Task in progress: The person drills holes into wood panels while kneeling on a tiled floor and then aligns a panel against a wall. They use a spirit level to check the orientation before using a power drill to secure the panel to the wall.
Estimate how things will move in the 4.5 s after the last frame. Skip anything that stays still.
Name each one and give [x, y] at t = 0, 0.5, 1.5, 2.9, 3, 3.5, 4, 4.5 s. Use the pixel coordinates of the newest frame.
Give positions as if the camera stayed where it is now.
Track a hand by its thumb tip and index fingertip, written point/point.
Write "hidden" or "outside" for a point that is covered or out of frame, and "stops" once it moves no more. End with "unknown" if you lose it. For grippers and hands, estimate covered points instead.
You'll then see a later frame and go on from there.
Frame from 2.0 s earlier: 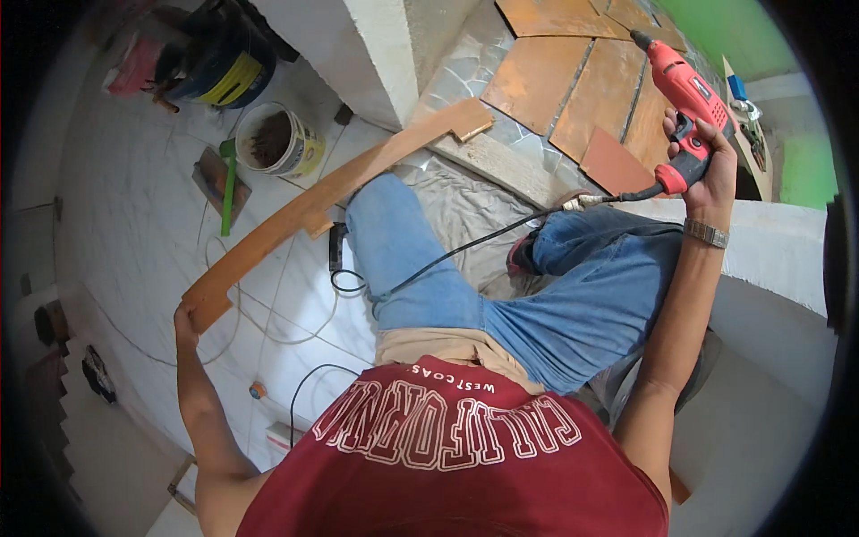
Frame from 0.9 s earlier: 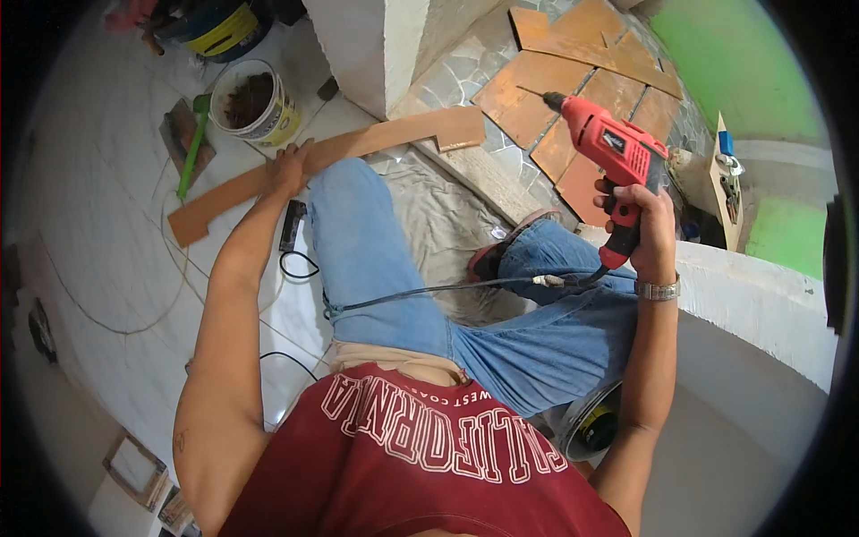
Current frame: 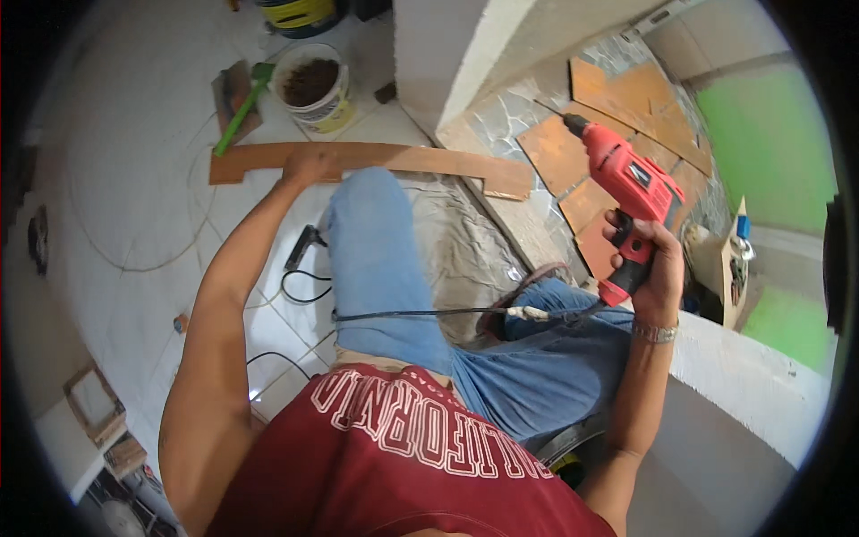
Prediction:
red corded power drill: [634, 180] [586, 192] [561, 187] [547, 182] [545, 179] [548, 186] [548, 183] [542, 181]
left hand: [334, 162]/[329, 156] [414, 182]/[426, 158] [451, 179]/[452, 166] [450, 179]/[453, 165] [450, 190]/[455, 168] [448, 199]/[456, 169] [438, 194]/[453, 169] [437, 194]/[453, 167]
right hand: [643, 223]/[625, 206] [600, 236]/[601, 221] [572, 213]/[575, 203] [561, 209]/[565, 200] [563, 205]/[563, 195] [567, 213]/[564, 200] [563, 213]/[562, 199] [560, 209]/[562, 197]

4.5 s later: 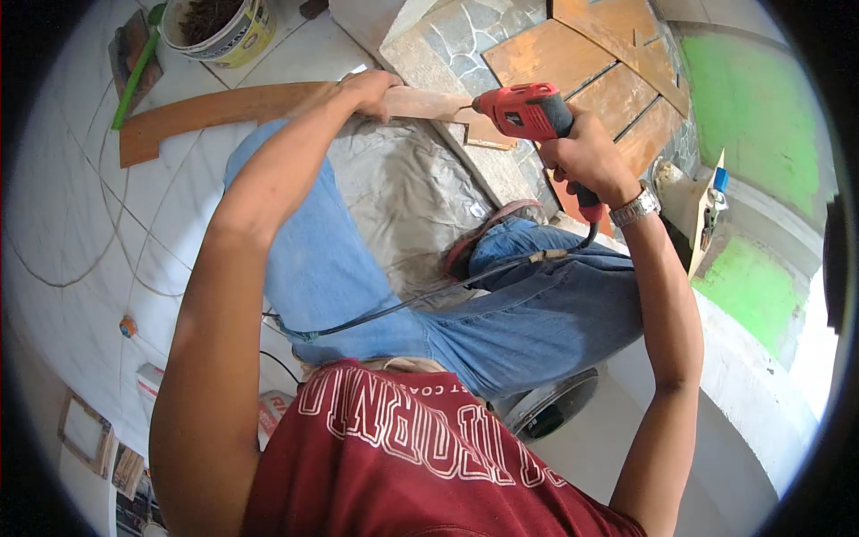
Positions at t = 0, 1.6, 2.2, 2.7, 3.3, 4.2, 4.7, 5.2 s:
left hand: [382, 122]/[401, 89] [379, 130]/[391, 106] [386, 124]/[400, 101] [383, 124]/[403, 94] stops

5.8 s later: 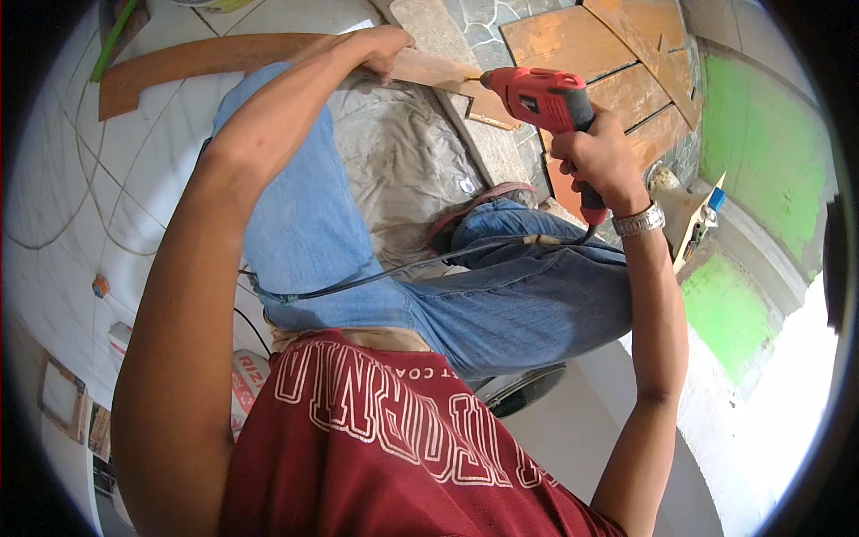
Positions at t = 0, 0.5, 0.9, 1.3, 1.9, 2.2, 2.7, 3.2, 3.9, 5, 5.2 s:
red corded power drill: [544, 102] [535, 105] [532, 105] [532, 103] [543, 104] [530, 99] [663, 122] [718, 150] [743, 193] [738, 205] [747, 189]
long notched wood panel with red-brown back: [295, 50] [295, 47] [293, 48] [292, 48] [298, 39] [293, 53] [307, 53] [314, 56] [305, 55] [306, 32] [306, 32]
left hand: [378, 83]/[405, 51] [380, 82]/[410, 54] [380, 81]/[406, 54] [378, 82]/[406, 52] [389, 75]/[409, 44] [390, 88]/[401, 60] [391, 82]/[399, 57] [398, 65]/[424, 45] [431, 62]/[452, 54] [151, 138]/[158, 115] [171, 204]/[169, 183]
right hand: [561, 144]/[560, 127] [555, 146]/[558, 126] [554, 145]/[557, 126] [555, 143]/[558, 124] [563, 137]/[564, 127] [551, 143]/[553, 127] [662, 171]/[657, 153] [718, 184]/[702, 153] [741, 227]/[734, 195] [735, 236]/[731, 205] [744, 225]/[737, 193]

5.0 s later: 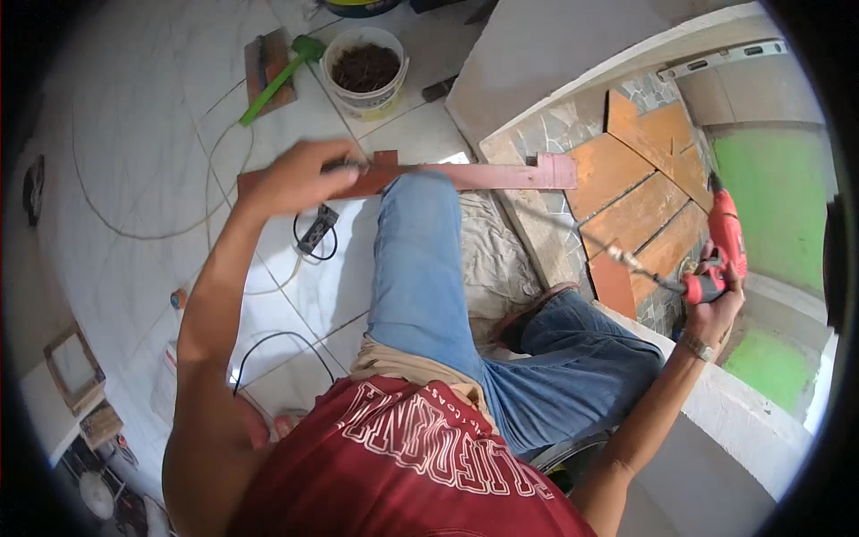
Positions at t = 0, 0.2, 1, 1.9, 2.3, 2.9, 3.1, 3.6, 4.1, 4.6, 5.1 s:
red corded power drill: [726, 235] [724, 216] [689, 201] [723, 216] [740, 230] [715, 221] [711, 216] [684, 217] [682, 248] [703, 202] [690, 188]
black power strip: [317, 231] [317, 231] [317, 231] [317, 231] [408, 195] [471, 260] [456, 261] stops
left hand: [351, 182]/[352, 171] [337, 234]/[337, 221] [425, 157]/[436, 146] [469, 150]/[435, 169] [627, 292]/[603, 295] [705, 394]/[685, 399] [681, 346]/[661, 357] [606, 266]/[591, 268] [658, 99]/[655, 98] [729, 113]/[717, 107] [784, 118]/[789, 117]
right hand: [730, 259]/[723, 239] [728, 242]/[720, 224] [685, 207]/[681, 203] [714, 235]/[710, 214] [727, 245]/[729, 235] [707, 243]/[709, 234] [702, 239]/[705, 234] [679, 237]/[691, 233] [672, 255]/[671, 256] [698, 209]/[696, 209] [683, 199]/[689, 195]

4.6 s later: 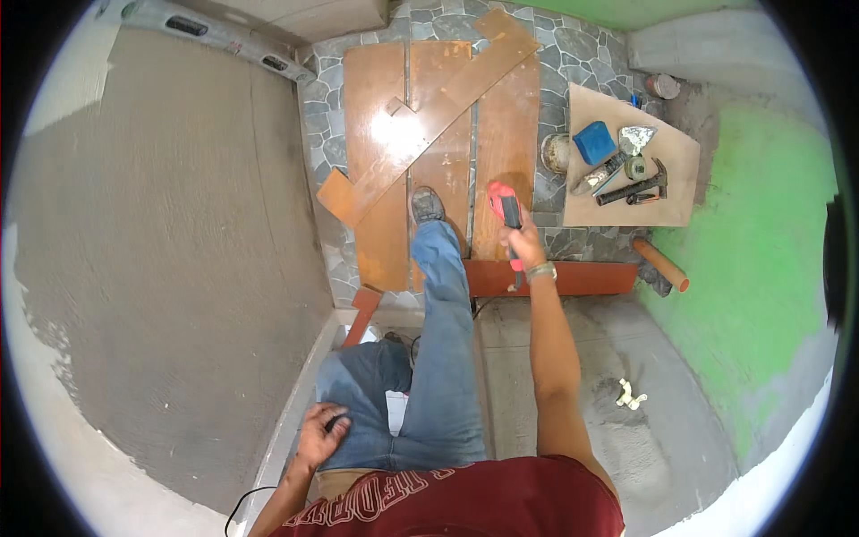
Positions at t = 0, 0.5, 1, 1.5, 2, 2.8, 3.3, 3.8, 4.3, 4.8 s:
red corded power drill: [506, 209] [497, 154] [495, 136] [498, 146] stops
worn orange notched wood panel: [432, 118] [432, 118] [432, 118] [432, 118] [462, 103] [469, 75] [506, 53] [488, 62] [451, 76] [451, 76]
left hand: [349, 425]/[345, 415] [340, 470]/[338, 481] [236, 329]/[235, 333] [235, 321]/[224, 317] [243, 321]/[219, 317] [229, 320]/[217, 317] [226, 318]/[219, 314] [228, 310]/[221, 307] [226, 302]/[221, 296] [238, 321]/[235, 311]
right hand: [507, 229]/[508, 222] [499, 188]/[508, 154] [496, 166]/[510, 146] [442, 156]/[442, 138] [403, 159]/[393, 151] [452, 93]/[432, 66] [490, 63]/[480, 36] [487, 74]/[480, 53] [401, 45]/[395, 20] [312, 135]/[300, 125]

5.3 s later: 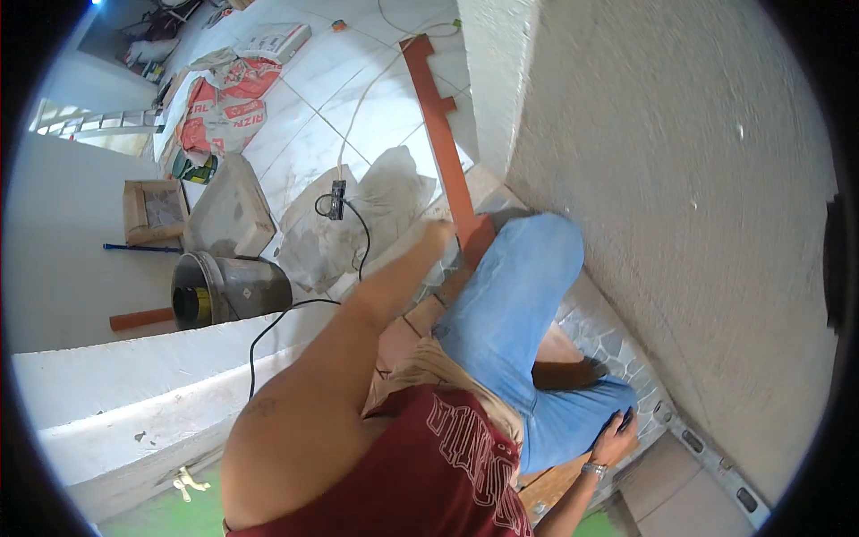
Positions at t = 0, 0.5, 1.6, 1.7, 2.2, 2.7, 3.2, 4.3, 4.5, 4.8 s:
long notched wood panel with red-brown back: [438, 128] [432, 134] [622, 399] [627, 416] outside outside outside stops
left hand: [459, 225]/[451, 230] [464, 236]/[442, 235] [644, 505]/[656, 497] [613, 528]/[634, 513] [632, 416]/[641, 422] outside [652, 360]/[650, 360] [536, 228]/[535, 206] [537, 229]/[536, 209] [537, 234]/[537, 213]
right hand: [623, 415]/[633, 410] [622, 409]/[631, 404] [547, 424]/[599, 363] [567, 439]/[617, 384] outside outside outside outside outside outside

